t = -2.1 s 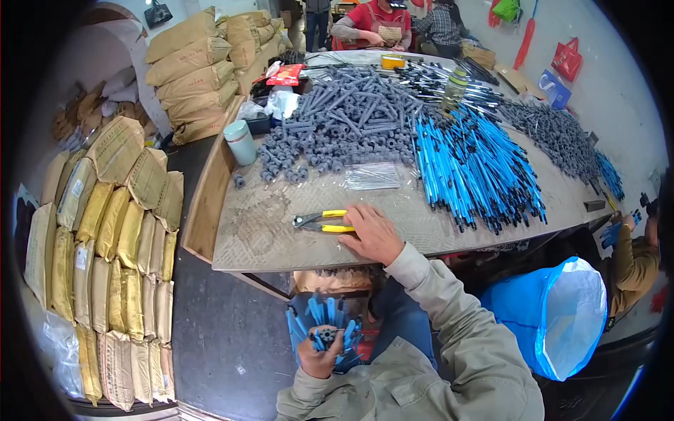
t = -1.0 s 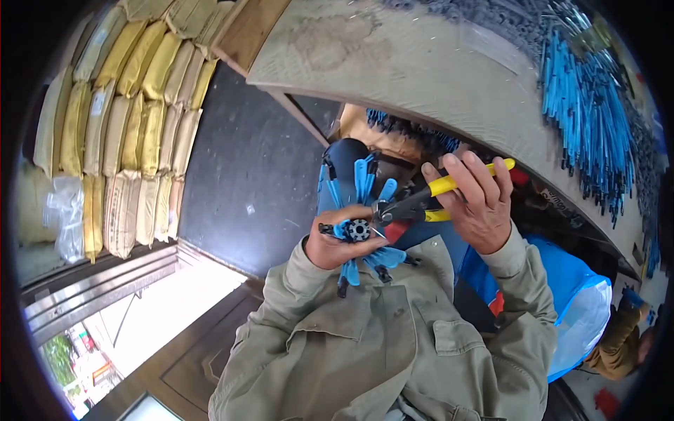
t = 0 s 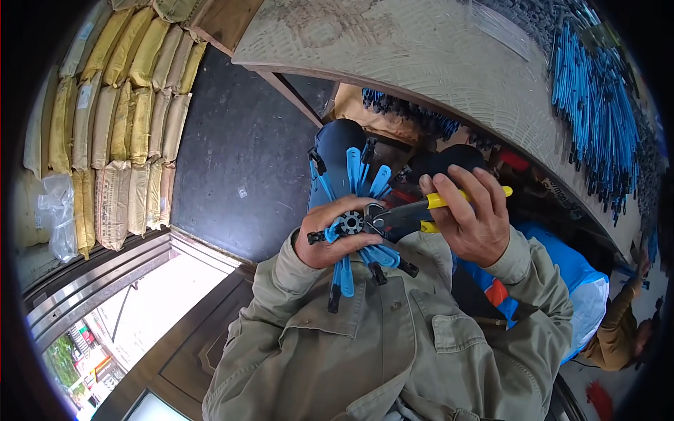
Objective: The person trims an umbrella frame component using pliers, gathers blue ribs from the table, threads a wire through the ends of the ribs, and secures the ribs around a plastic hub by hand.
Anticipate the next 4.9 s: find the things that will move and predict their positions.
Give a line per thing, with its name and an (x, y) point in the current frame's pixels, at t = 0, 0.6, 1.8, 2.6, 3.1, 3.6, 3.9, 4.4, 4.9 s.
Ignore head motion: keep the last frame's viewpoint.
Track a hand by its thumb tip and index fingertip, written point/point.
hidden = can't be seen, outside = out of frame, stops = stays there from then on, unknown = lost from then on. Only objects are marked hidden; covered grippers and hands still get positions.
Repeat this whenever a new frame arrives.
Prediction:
yellow-handled pliers: (427, 210) (428, 247) (416, 212) (412, 224) (414, 237) (415, 239) (417, 259) (413, 226) (405, 226)
blue umbrella frame with hub: (354, 221) (365, 235) (347, 232) (351, 230) (353, 234) (353, 231) (353, 243) (356, 233) (356, 234)
left hand: (377, 244)/(376, 205) (381, 274)/(393, 222) (383, 270)/(379, 202) (384, 271)/(383, 205) (380, 275)/(392, 220) (375, 271)/(387, 220) (372, 278)/(392, 233) (384, 263)/(382, 216) (384, 262)/(376, 215)
right hand: (440, 204)/(427, 184) (446, 261)/(441, 238) (436, 201)/(425, 183) (440, 218)/(436, 209) (434, 258)/(433, 227) (441, 242)/(434, 215) (465, 296)/(422, 271) (437, 232)/(427, 205) (414, 233)/(419, 215)

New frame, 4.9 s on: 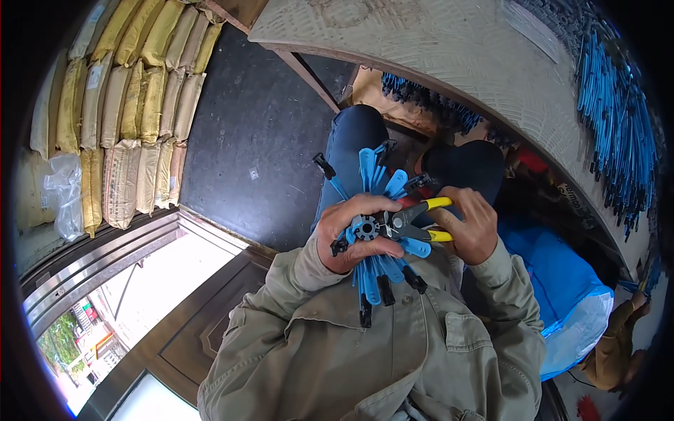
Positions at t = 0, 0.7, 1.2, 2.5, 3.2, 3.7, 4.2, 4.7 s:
yellow-handled pliers: (423, 221) (449, 235) (444, 223) (508, 81) stops
blue umbrella frame with hub: (371, 225) (375, 232) (377, 218) (204, 10) outside outside outside outside
left hand: (398, 257)/(394, 207) (394, 265)/(402, 219) (394, 264)/(401, 217) unknown
right hand: (430, 228)/(436, 209) (472, 254)/(479, 234) (474, 246)/(474, 226) outside outside (346, 1)/outside (460, 175)/(455, 175) (465, 179)/(478, 162)

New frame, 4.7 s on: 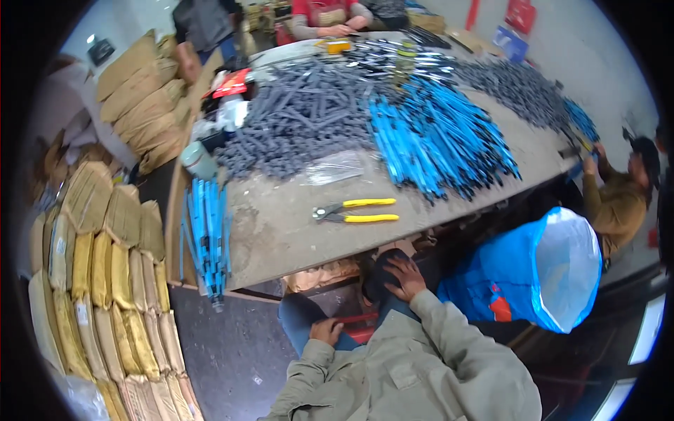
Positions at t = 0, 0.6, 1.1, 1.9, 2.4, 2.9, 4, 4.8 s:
bunch of blue ribs: hidden hidden hidden hidden hidden (435, 85) (425, 258) (311, 302)
left hand: (343, 328)/(339, 324) (341, 324)/(338, 321) (341, 325)/(339, 321) (342, 324)/(339, 321) (344, 321)/(341, 318) (343, 324)/(340, 320) (349, 288)/(342, 258) (269, 296)/(274, 287)
right hand: (387, 286)/(386, 269) (409, 314)/(409, 303) (346, 320)/(348, 315) (379, 319)/(382, 316) (450, 98)/(454, 94) (450, 106)/(459, 104) (450, 268)/(448, 265) (413, 236)/(405, 228)

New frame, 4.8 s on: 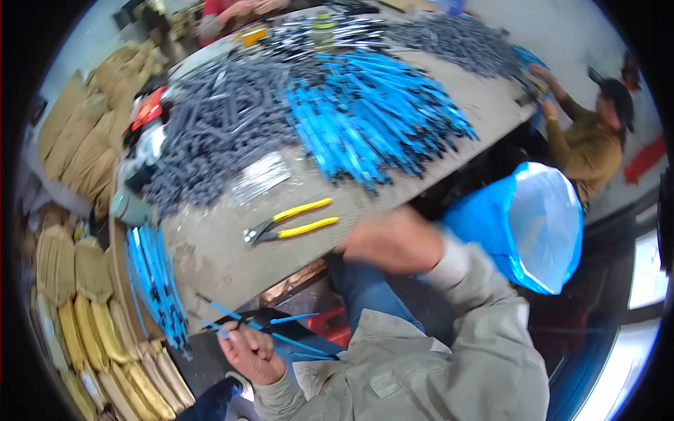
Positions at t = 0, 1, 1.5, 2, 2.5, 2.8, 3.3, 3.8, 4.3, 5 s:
bunch of blue ribs: (269, 332) (280, 329) (286, 340) (225, 333) (246, 320) (264, 316) (296, 322) (308, 355) (290, 349) (308, 330)
left hand: (225, 337)/(227, 325) (248, 325)/(260, 320) (267, 328)/(277, 322) (196, 322)/(199, 310) (237, 326)/(226, 326) (252, 321)/(246, 313) (312, 349)/(316, 334) (308, 379)/(325, 364) (290, 354)/(311, 349) (315, 331)/(330, 331)
right hand: (359, 244)/(348, 236) (399, 58)/(400, 55) (371, 62)/(373, 53) (307, 288)/(294, 289) (309, 321)/(298, 313) (294, 325)/(298, 323) (330, 306)/(310, 305) (349, 242)/(363, 163) (375, 85)/(385, 81) (464, 85)/(465, 82)

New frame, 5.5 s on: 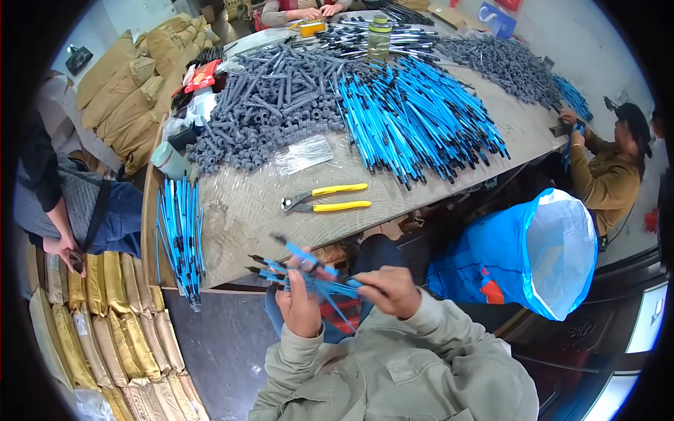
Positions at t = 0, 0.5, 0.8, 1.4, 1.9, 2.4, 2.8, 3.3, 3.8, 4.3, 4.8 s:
bunch of blue ribs: (307, 282) (304, 304) (294, 302) (311, 301) (287, 285) (290, 292) (301, 285) (288, 296) (319, 306) (290, 288) (299, 288)
left hand: (285, 268)/(303, 255) (279, 288)/(290, 282) (279, 291)/(285, 283) (298, 285)/(320, 282) (270, 270)/(282, 253) (246, 271)/(239, 262) (270, 269)/(264, 261) (284, 296)/(282, 288) (308, 297)/(327, 299) (265, 274)/(287, 267) (289, 278)/(289, 276)
right hand: (365, 291)/(361, 279) (418, 110)/(424, 111) (414, 104)/(419, 107) (505, 149)/(490, 151) (348, 303)/(351, 310) (360, 282)/(346, 279) (408, 98)/(408, 95) (408, 98)/(413, 99) (426, 97)/(434, 104) (464, 231)/(452, 230) (362, 232)/(355, 229)

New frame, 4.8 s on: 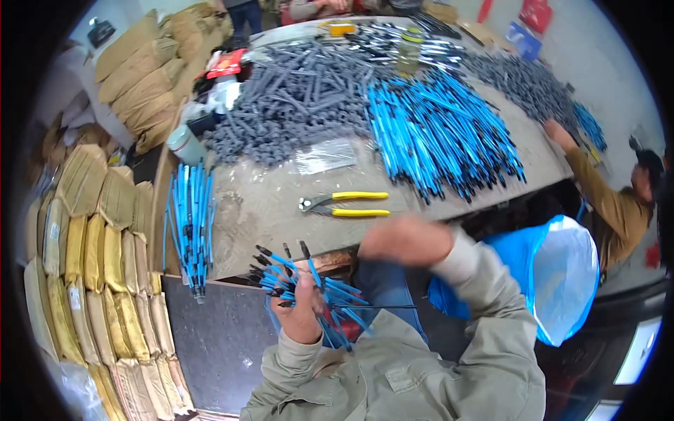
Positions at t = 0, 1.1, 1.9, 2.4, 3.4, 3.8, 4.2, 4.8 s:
bunch of blue ribs: (309, 293) (292, 276) (286, 290) (302, 314) (290, 302) (282, 294) (286, 287) (296, 295)
left hand: (299, 281)/(299, 279) (277, 261)/(287, 247) (280, 290)/(276, 275) (312, 322)/(315, 309) (294, 300)/(294, 285) (288, 284)/(279, 274) (292, 278)/(281, 268) (327, 303)/(327, 286)
right hand: (377, 242)/(370, 238) (412, 264)/(407, 268) (374, 285)/(368, 281) (433, 119)/(443, 118) (457, 180)/(444, 175) (354, 293)/(343, 284) (344, 301)/(334, 292) (413, 369)/(401, 362)

